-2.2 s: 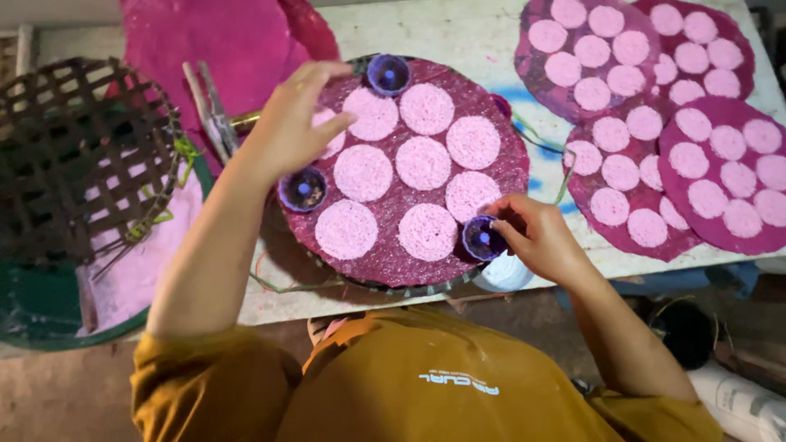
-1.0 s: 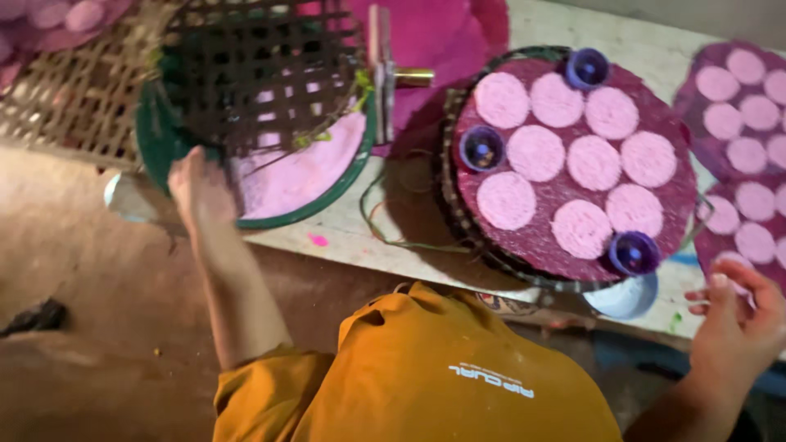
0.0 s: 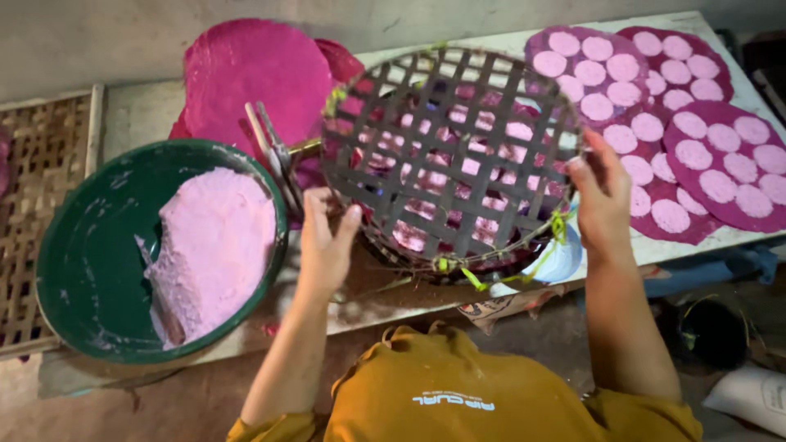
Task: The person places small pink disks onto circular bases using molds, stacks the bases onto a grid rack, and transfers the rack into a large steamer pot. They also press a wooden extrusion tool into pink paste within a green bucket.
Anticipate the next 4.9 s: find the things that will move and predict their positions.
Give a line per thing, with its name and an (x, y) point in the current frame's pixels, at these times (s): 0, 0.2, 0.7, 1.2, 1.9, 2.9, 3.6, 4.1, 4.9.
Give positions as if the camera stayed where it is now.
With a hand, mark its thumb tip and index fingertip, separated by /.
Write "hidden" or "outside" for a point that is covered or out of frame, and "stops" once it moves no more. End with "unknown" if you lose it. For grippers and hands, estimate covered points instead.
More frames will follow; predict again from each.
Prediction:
round woven bamboo grid: (451, 153) (443, 171) (435, 172) stops
light purple mesh mat with pink disks: (587, 74) (587, 74) (587, 74) (587, 74) (591, 69) (595, 5) (453, 169) stops
crimson mesh mat with pink disks: (674, 71) (674, 71) (674, 71) (674, 71) (674, 71) (674, 71) (674, 71) (674, 71) (651, 85)
left hand: (355, 208)/(337, 194) (371, 229)/(344, 213) (345, 233)/(324, 225) unknown
right hand: (571, 160)/(581, 127) (552, 180)/(560, 151) (554, 177)/(562, 152) (665, 147)/(660, 133) (662, 53)/(658, 53) outside (500, 87)/(503, 85) (663, 33)/(661, 31) (712, 81)/(713, 84)

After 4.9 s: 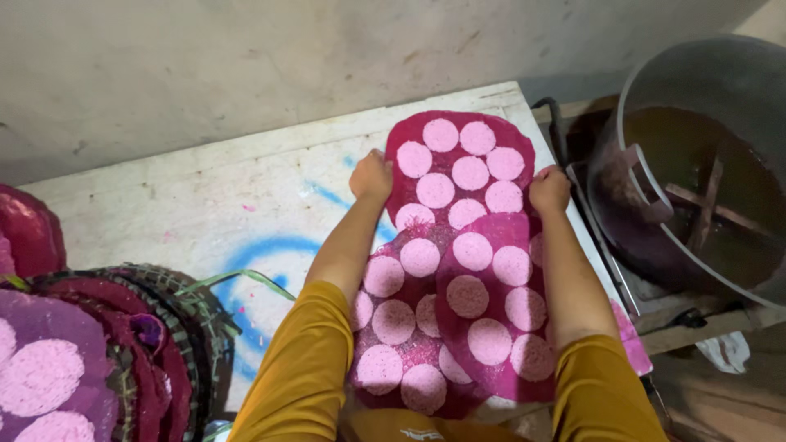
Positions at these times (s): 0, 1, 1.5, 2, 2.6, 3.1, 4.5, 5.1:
round woven bamboo grid: (65, 411) (65, 411) (65, 411) (65, 411) (65, 411) outside hidden hidden
crimson mesh mat with pink disks: (462, 176) (119, 222) (45, 361) (76, 364) (76, 364) (4, 427) hidden hidden
stacked steamer rack with string handles: (129, 362) (129, 362) (129, 362) (129, 362) (49, 424) outside hidden hidden
left hand: (390, 161)/(382, 159) outside outside outside outside outside unknown
right hand: (536, 168)/(539, 170) (205, 76)/(202, 75) (120, 213)/(125, 209) (360, 319)/(367, 345) (324, 224)/(317, 227) (174, 293)/(171, 286) unknown

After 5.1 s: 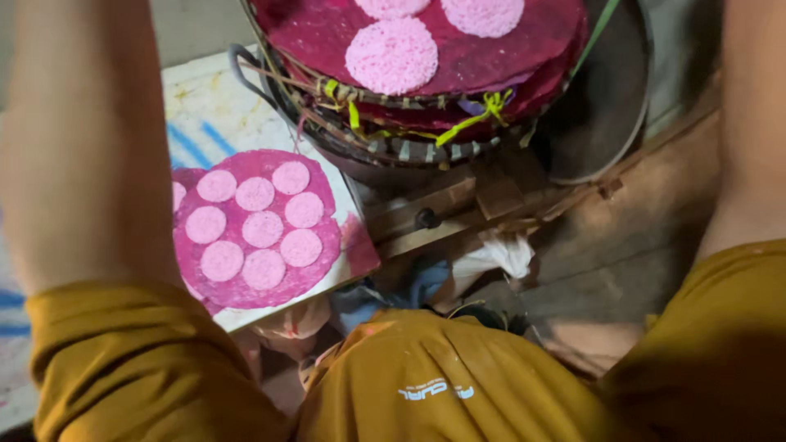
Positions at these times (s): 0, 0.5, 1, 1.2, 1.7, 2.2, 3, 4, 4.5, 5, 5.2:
round woven bamboo grid: hidden (412, 63) (426, 37) outside outside outside hidden hidden hidden hidden hidden
crimson mesh mat with pink disks: hidden (403, 45) (416, 31) outside outside outside outside hidden hidden hidden hidden
stacked steamer rack with string handles: hidden (438, 69) (453, 17) outside outside outside outside hidden hidden hidden hidden
large metal pot lid: (596, 104) (596, 104) (596, 104) (596, 104) outside outside outside outside outside outside outside

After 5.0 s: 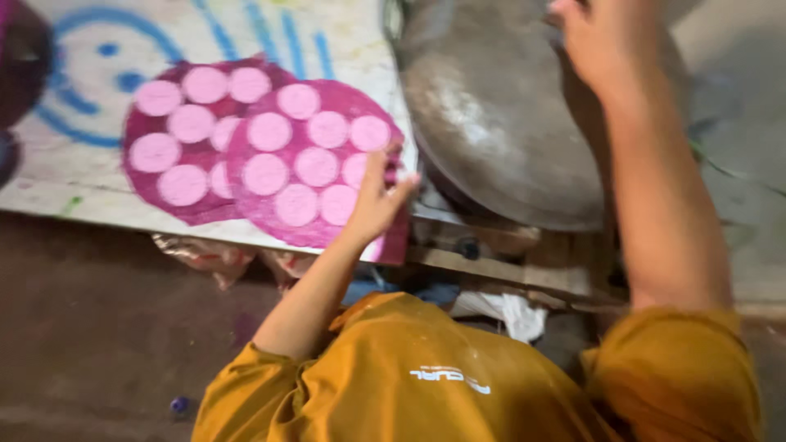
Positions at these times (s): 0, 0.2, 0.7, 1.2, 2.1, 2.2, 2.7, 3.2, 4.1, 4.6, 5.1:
magenta mesh mat with pink disks: (313, 166) (313, 166) (313, 166) (281, 184) (249, 165) (236, 158) (198, 12) outside stops
frayed maroon mesh mat with pink disks: (193, 140) (193, 140) (193, 140) (193, 140) (193, 140) (193, 140) (193, 140) (193, 140) (154, 153) (172, 142) (271, 72)
large metal pot lid: (534, 92) (545, 107) stops
left hand: (414, 181)/(398, 141) (315, 196)/(312, 176) (206, 177)/(205, 168) (223, 150)/(220, 145) (225, 128)/(224, 132) (227, 124)/(227, 125) outside (123, 56)/(121, 42) (95, 149)/(88, 142) (114, 110)/(109, 108) (211, 22)/(196, 2)
right hand: (551, 3)/outside (453, 213)/(449, 195) (396, 216)/(408, 207) (382, 226)/(390, 222) (360, 199)/(360, 197) (354, 188)/(357, 189) (326, 72)/(329, 70) (288, 156)/(296, 153) (237, 148)/(243, 147) (271, 136)/(276, 135) (349, 125)/(366, 115)

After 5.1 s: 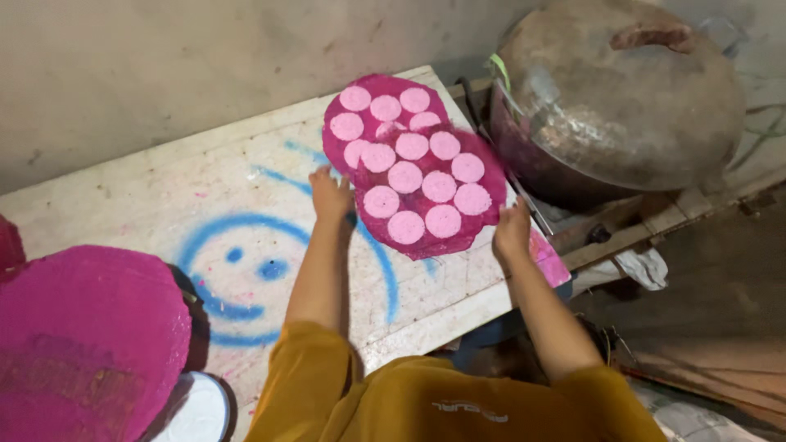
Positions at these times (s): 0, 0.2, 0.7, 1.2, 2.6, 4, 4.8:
white ring mold: hidden hidden hidden hidden (47, 418) outside outside
left hand: (347, 173)/(329, 163) (330, 243)/(319, 229) (356, 321)/(350, 308) (345, 393)/(336, 378) outside outside outside
right hand: (506, 202)/(517, 188) (526, 284)/(542, 266) (477, 372)/(471, 360) (426, 383)/(417, 376) (194, 356)/(188, 335) (183, 346)/(179, 338) outside

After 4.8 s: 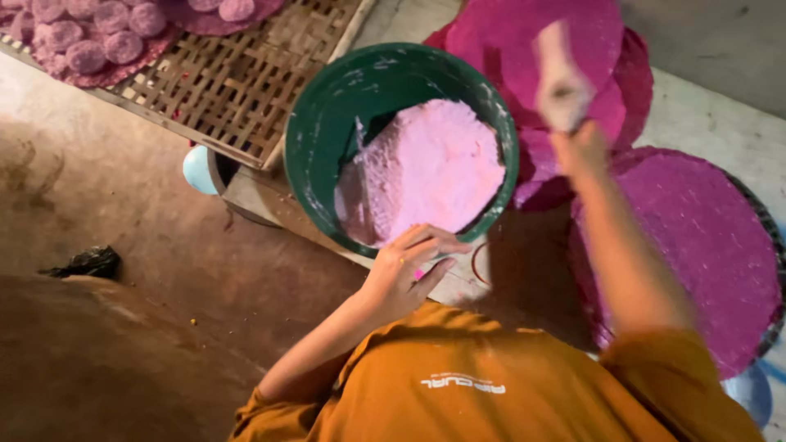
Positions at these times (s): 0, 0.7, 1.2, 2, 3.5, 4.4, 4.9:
white ring mold: (628, 263) (617, 290) (617, 290) (617, 290) hidden hidden hidden
wooden dough extrusion press: (562, 92) (435, 315) (370, 226) (345, 167) (275, 163) (279, 172) (274, 164)
left hand: (450, 265)/(464, 250) (419, 334)/(457, 289) (336, 237)/(362, 217) (359, 208)/(361, 170) (307, 176)/(282, 157) (315, 182)/(283, 163) (309, 174)/(275, 155)
right hand: (553, 131)/(568, 132) (517, 327)/(503, 290) (538, 256)/(538, 228) (439, 154)/(430, 131) (394, 226)/(366, 189) (368, 269)/(347, 206) (356, 200)/(347, 147)

